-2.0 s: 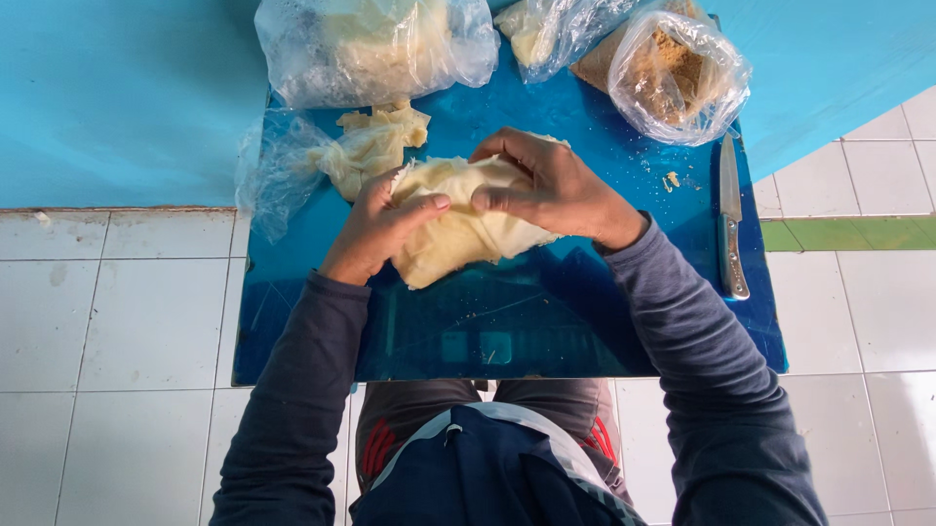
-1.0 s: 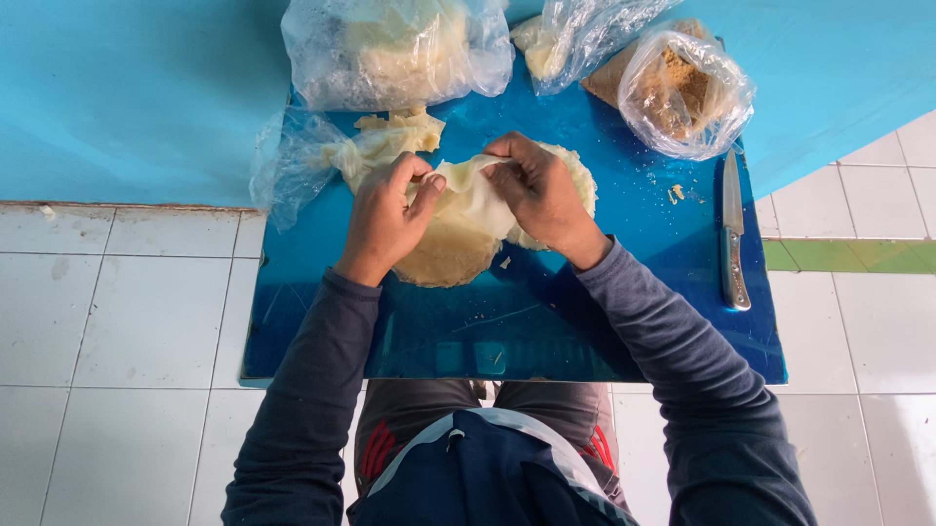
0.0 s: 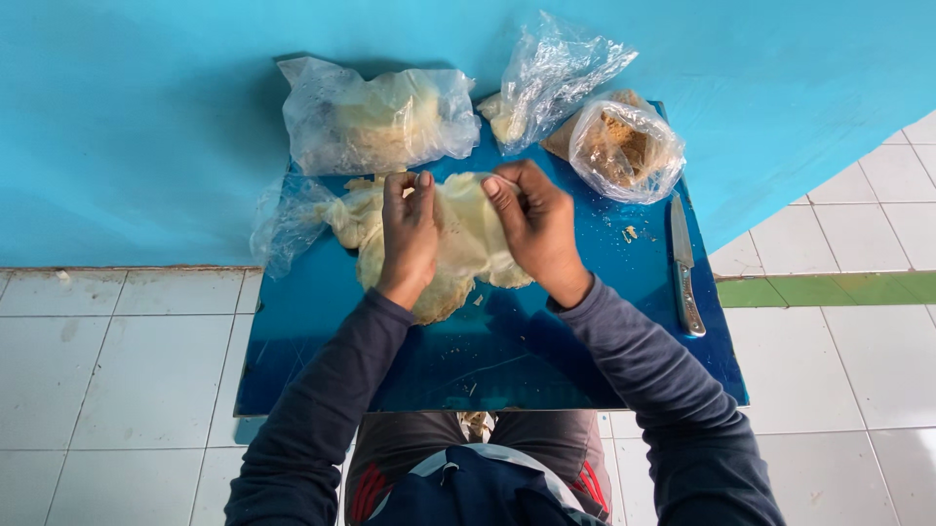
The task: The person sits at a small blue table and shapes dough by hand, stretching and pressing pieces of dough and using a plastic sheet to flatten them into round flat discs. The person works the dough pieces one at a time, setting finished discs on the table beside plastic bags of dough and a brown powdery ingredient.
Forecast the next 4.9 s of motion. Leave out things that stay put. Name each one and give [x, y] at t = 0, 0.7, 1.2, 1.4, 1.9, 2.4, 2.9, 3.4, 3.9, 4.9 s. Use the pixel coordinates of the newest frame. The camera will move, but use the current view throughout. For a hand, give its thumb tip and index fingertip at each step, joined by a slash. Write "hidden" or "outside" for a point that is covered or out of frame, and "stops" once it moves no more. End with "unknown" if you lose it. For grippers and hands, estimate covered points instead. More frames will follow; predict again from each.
thin round dough wrapper: [480, 231] [519, 213] [532, 225] [537, 227] [534, 249] [553, 231] [594, 158] [526, 242] [515, 245] hidden
thin round dough wrapper: hidden [422, 225] [402, 238] [402, 241] [430, 270] [437, 280] [419, 253] [416, 256] [417, 253] [535, 246]
left hand: [427, 155]/[427, 167] [408, 185]/[396, 186] [409, 198]/[397, 199] [408, 197]/[397, 199] [464, 271]/[466, 253] [478, 266]/[475, 262] [444, 215]/[437, 227] [440, 215]/[438, 221] [438, 222]/[439, 226] [490, 225]/[512, 203]
right hand: [489, 181]/[495, 184] [548, 169]/[541, 181] [556, 192]/[552, 202] [567, 192]/[561, 202] [522, 217]/[523, 223] [548, 195]/[544, 195] [584, 137]/[584, 140] [512, 273]/[506, 257] [504, 261]/[516, 244] [565, 209]/[563, 207]

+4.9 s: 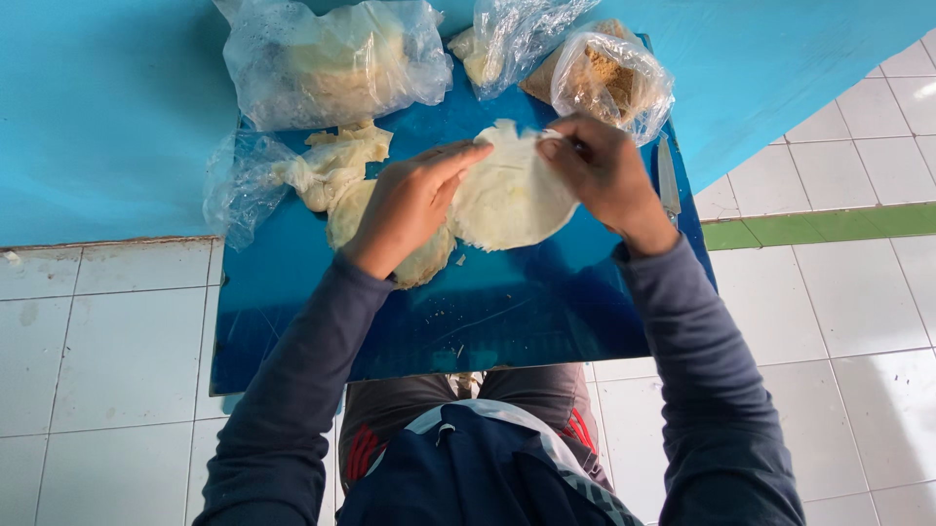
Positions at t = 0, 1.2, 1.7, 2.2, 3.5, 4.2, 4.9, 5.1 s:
stack of round dough wrappers: [357, 219] [357, 219] [357, 219] [357, 219] [376, 273] [331, 249] [330, 257] [334, 260]
thin round dough wrapper: [512, 190] [490, 194] [485, 192] [454, 182] stops
left hand: [463, 170]/[486, 144] [463, 190]/[471, 162] [492, 242]/[488, 239] [378, 196]/[364, 196] [392, 318]/[392, 286] [378, 287]/[381, 275] [402, 314]/[377, 286] [403, 313]/[366, 286]
right hand: [542, 149]/[540, 148] [518, 172]/[519, 147] [519, 182]/[523, 161] [474, 236]/[470, 198] [414, 304]/[405, 266] [395, 305]/[388, 256] [408, 306]/[394, 284] [407, 307]/[394, 290]

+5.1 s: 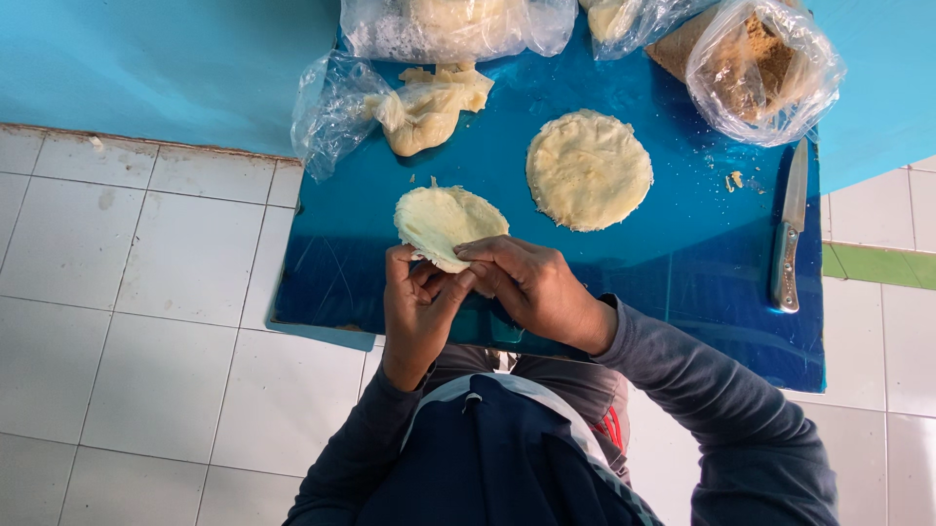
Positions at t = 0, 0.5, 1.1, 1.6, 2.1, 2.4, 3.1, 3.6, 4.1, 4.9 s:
stack of round dough wrappers: [448, 226] [445, 239] [475, 242] [471, 153] [470, 137] [472, 140] [487, 185] [471, 168] [463, 166] [469, 150]
thin round dough wrapper: hidden hidden hidden hidden hidden hidden [492, 163] [508, 148] [515, 163] [588, 148]
left hand: [467, 280]/[433, 244] [407, 256]/[411, 225] [392, 226]/[442, 208] [461, 140]/[467, 146] [473, 171]/[471, 171] [473, 180]/[459, 158] [470, 184]/[463, 155] [452, 148]/[448, 134] [443, 149]/[441, 139] [420, 112]/[427, 93]
right hand: [475, 276]/[465, 256] [474, 269]/[475, 243] [518, 215]/[510, 190] [489, 122]/[493, 95] [490, 173]/[494, 158] [491, 179]/[492, 168] [484, 175]/[490, 166] [525, 129]/[524, 129] [518, 130]/[517, 135] [668, 103]/[653, 121]

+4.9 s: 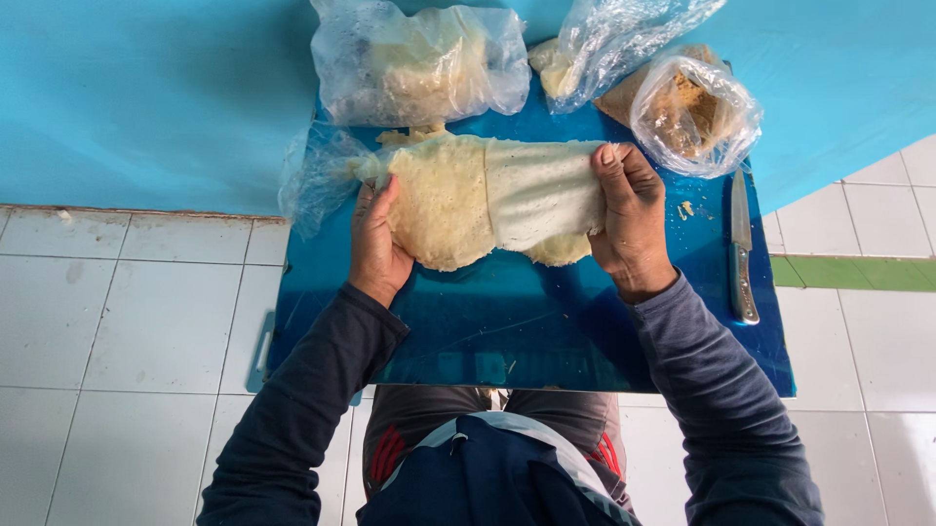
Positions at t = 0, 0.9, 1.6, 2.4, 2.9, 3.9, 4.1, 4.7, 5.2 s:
stack of round dough wrappers: [437, 203] [434, 209] [432, 214] [452, 211] [462, 221] [451, 227] [445, 224] [437, 195] [435, 200]
thin round dough wrapper: [544, 193] [721, 105] [552, 205] [561, 206] stops
thin round dough wrapper: hidden hidden hidden hidden hidden [472, 219] [478, 220] [506, 188] [539, 191]
left hand: [391, 170]/[396, 153] [397, 169]/[393, 149] [396, 179]/[390, 157] [423, 190]/[427, 191] [455, 235]/[447, 217] [449, 223]/[429, 203] [442, 217]/[419, 199] [416, 207]/[410, 180] [387, 181]/[390, 160]
right hand: [607, 151]/[597, 166] [683, 108]/[679, 113] [531, 250]/[528, 233] [444, 261]/[458, 204] [469, 249]/[478, 225] [488, 224]/[485, 219] [498, 208]/[491, 210] [535, 168]/[535, 173] [603, 139]/[590, 146]

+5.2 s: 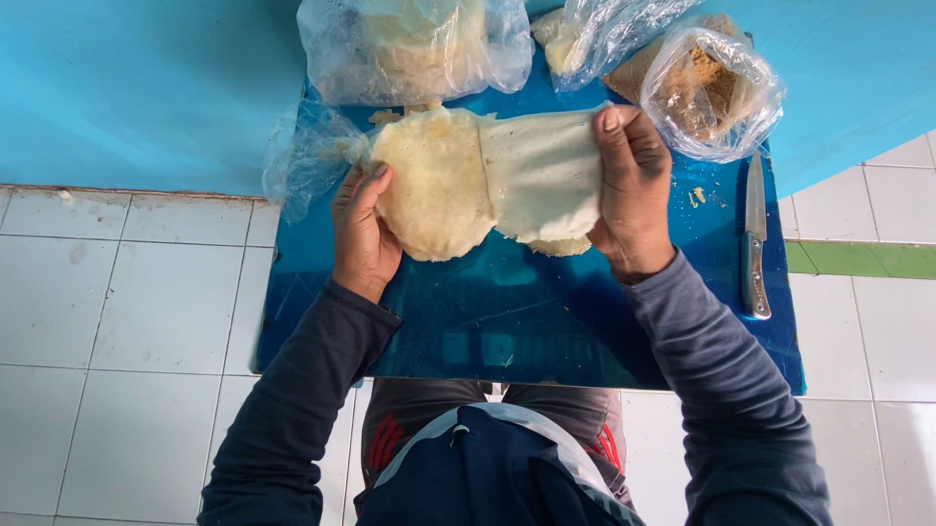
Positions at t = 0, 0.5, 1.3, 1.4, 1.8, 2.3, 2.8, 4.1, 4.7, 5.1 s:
stack of round dough wrappers: [434, 184] [421, 203] [428, 206] [431, 207] [462, 209] [469, 210] [469, 211] [475, 228] stops
thin round dough wrapper: [543, 175] [646, 167] [557, 184] [556, 183] [563, 191] stops
left hand: [383, 165]/[387, 142] [385, 167]/[393, 149] [393, 172]/[395, 153] [401, 174]/[402, 153] [438, 202]/[443, 176] [464, 232]/[458, 195] [464, 238]/[449, 202] [476, 242]/[465, 227] [473, 244]/[455, 233] [471, 235]/[451, 211]
right hand: [612, 119]/[598, 127] [715, 101]/[698, 108] [524, 227]/[531, 211] [514, 251]/[528, 220] [465, 257]/[480, 208] [470, 252]/[486, 211] [480, 249]/[489, 232] [494, 238]/[495, 231] [501, 234]/[503, 234] [492, 244]/[489, 240]

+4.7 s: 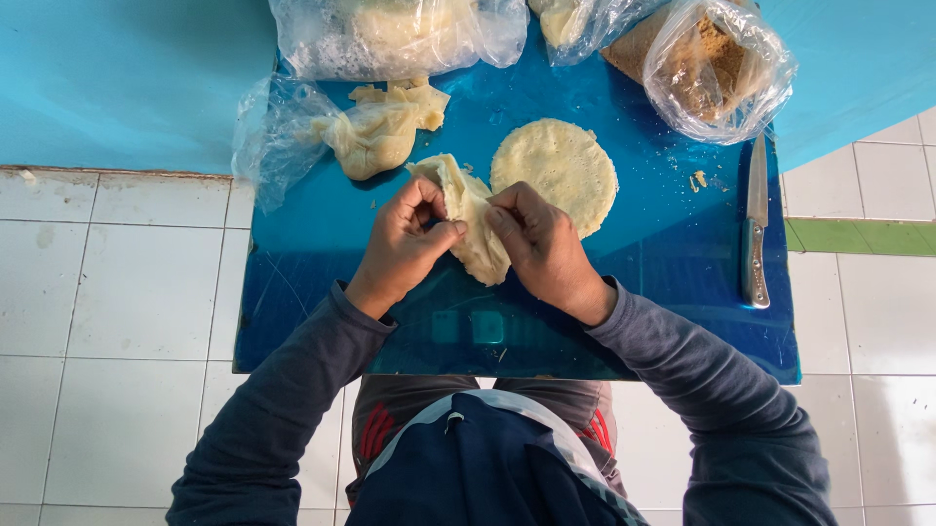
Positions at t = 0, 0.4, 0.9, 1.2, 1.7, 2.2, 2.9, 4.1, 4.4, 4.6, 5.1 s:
stack of round dough wrappers: [468, 216] [464, 218] [451, 209] [464, 217] [439, 188] [438, 172] [405, 161] [439, 170] [445, 162] [452, 159] [452, 171]
thin round dough wrapper: hidden hidden [480, 204] [495, 200] [502, 184] [538, 178] [674, 131] [550, 163] [560, 175] stops
left hand: [464, 227]/[445, 216] [461, 219]/[440, 193] [449, 207]/[433, 175] [461, 221]/[456, 202] [410, 182]/[414, 154] [389, 163]/[389, 135] [364, 139]/[365, 129] [382, 150]/[403, 128] [415, 175]/[419, 132] [422, 175]/[425, 138] [441, 193]/[434, 155]
right hand: [493, 217]/[495, 217] [484, 227]/[481, 223] [511, 189]/[498, 193] [485, 210]/[491, 199] [524, 173]/[507, 165] [585, 137]/[568, 137] [747, 75]/[728, 60] [504, 231]/[516, 191] [439, 234]/[455, 178] [452, 217]/[464, 185] [453, 221]/[460, 199]

